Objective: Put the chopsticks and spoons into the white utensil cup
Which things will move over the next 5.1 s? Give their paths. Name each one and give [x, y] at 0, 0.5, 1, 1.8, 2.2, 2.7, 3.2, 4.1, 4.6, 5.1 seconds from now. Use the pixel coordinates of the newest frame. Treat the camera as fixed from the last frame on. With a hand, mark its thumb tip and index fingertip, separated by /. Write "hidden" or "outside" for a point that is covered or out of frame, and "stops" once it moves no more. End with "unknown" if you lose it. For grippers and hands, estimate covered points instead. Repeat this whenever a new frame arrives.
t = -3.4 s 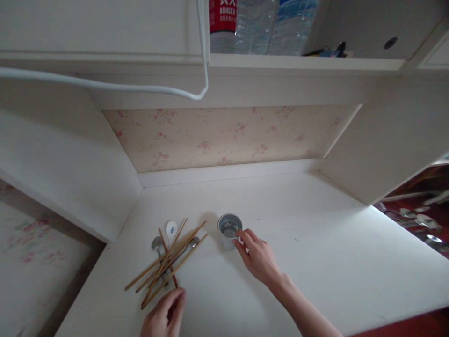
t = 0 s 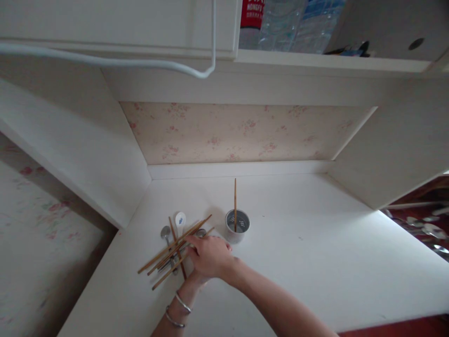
light wooden chopstick: [177, 243] [178, 241] [207, 224] [239, 205] [237, 204] [238, 207] stops
tan wooden chopstick: [163, 254] [163, 254] [163, 254] [163, 254] [163, 254] [163, 254] [163, 254] [163, 254] [195, 233] [223, 194]
right hand: [191, 248]/[188, 241] [184, 240]/[182, 240] [211, 206]/[213, 191] [240, 199]/[236, 199] [239, 197]/[234, 198] [241, 202]/[236, 203] [242, 202]/[237, 201] [258, 227]/[253, 228] stops

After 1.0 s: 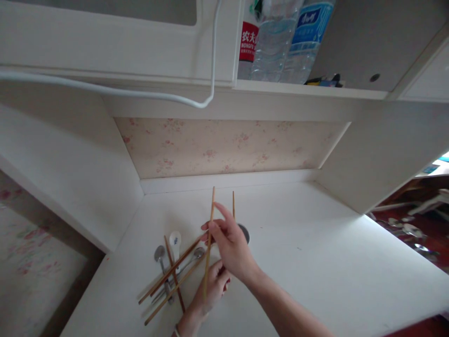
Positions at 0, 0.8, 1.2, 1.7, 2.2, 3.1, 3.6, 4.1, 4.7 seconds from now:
light wooden chopstick: [209, 242] [238, 218] [236, 217] [237, 221] stops
tan wooden chopstick: [165, 277] [165, 277] [165, 277] [165, 277] [165, 277] [165, 277] [195, 253] [225, 211] [248, 214]
left hand: [232, 267]/[232, 275] [232, 266]/[232, 272] [232, 265]/[232, 271] [232, 266]/[232, 271] [232, 266]/[232, 271] [194, 256]/[196, 258] [192, 252]/[188, 258] [212, 209]/[208, 207] [236, 210]/[235, 208]
right hand: [212, 223]/[213, 207] [239, 213]/[234, 212] [238, 210]/[232, 211] [240, 216]/[234, 217] [241, 216]/[236, 215] [258, 240]/[253, 241] [258, 244]/[251, 245] [257, 243]/[251, 244] [259, 242]/[251, 241]

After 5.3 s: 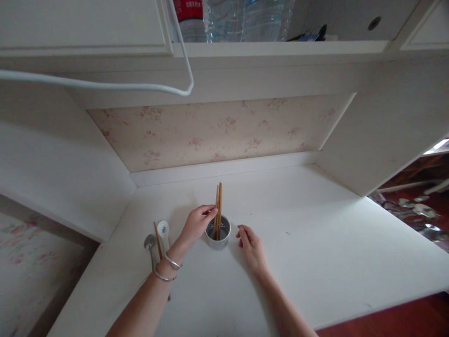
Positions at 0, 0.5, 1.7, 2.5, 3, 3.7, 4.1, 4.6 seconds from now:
dark brown wooden chopstick: [172, 243] [172, 243] [172, 243] [160, 244] [223, 194] [221, 212] stops
left hand: [217, 209]/[218, 207] [201, 241]/[202, 240] [223, 243]/[220, 236] unknown
right hand: [242, 229]/[236, 228] [256, 232]/[252, 230] [175, 250]/[173, 249] [172, 238]/[167, 236] [217, 197]/[226, 182] [220, 210]/[217, 211] [220, 211]/[217, 212] [218, 231]/[222, 212]

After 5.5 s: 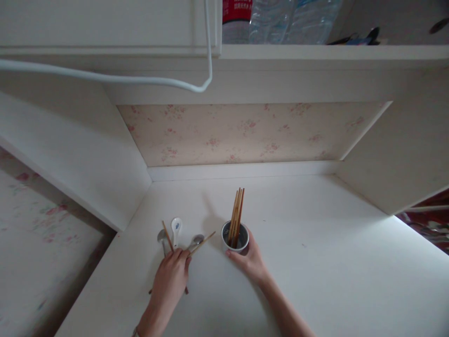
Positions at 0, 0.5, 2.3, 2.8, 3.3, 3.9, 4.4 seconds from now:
pale wooden chopstick: [187, 256] [211, 194] [232, 217] [229, 218] stops
reddish brown wooden chopstick: [171, 247] [171, 247] [171, 247] [171, 247] [171, 247] [167, 244] [236, 194]
left hand: [188, 257]/[192, 257] [214, 201]/[214, 194] [232, 221]/[231, 216] [243, 255]/[233, 227] [238, 253]/[227, 231] [241, 259]/[229, 228] [242, 255]/[231, 227]

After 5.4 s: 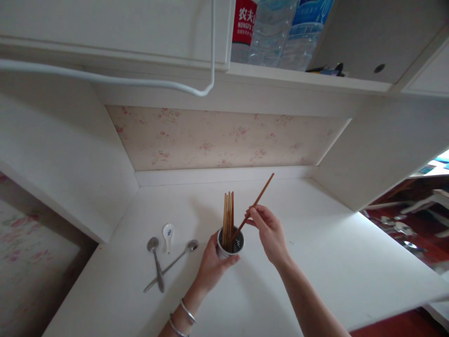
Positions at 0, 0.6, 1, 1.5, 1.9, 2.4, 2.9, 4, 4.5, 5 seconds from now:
reddish brown wooden chopstick: [254, 205] [279, 199] [256, 212] [252, 208] [247, 211] [297, 196] [254, 204] [236, 221] stops
right hand: [253, 210]/[250, 210] [269, 208]/[264, 203] [261, 209]/[258, 202] [250, 210]/[251, 202] [245, 215]/[246, 209] [287, 203]/[276, 197] [247, 212]/[250, 202] [236, 227]/[230, 224] [241, 226]/[231, 222] [259, 231]/[249, 228]

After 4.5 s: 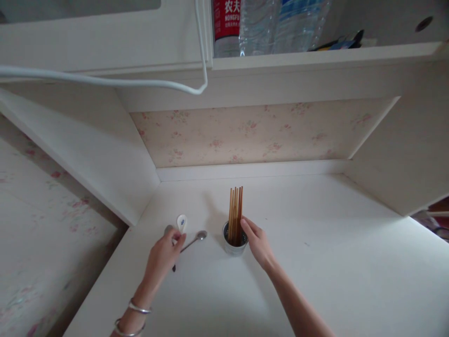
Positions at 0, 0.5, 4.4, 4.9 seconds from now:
short metal spoon: [169, 231] [174, 246] [212, 222] [212, 222]
long thin metal spoon: [184, 248] [184, 248] [185, 244] [240, 217]
left hand: [185, 236]/[183, 240] [178, 235]/[171, 246] unknown
right hand: [243, 221]/[236, 216] [265, 227]/[256, 224] [177, 250]/[177, 252] [242, 214]/[245, 215]

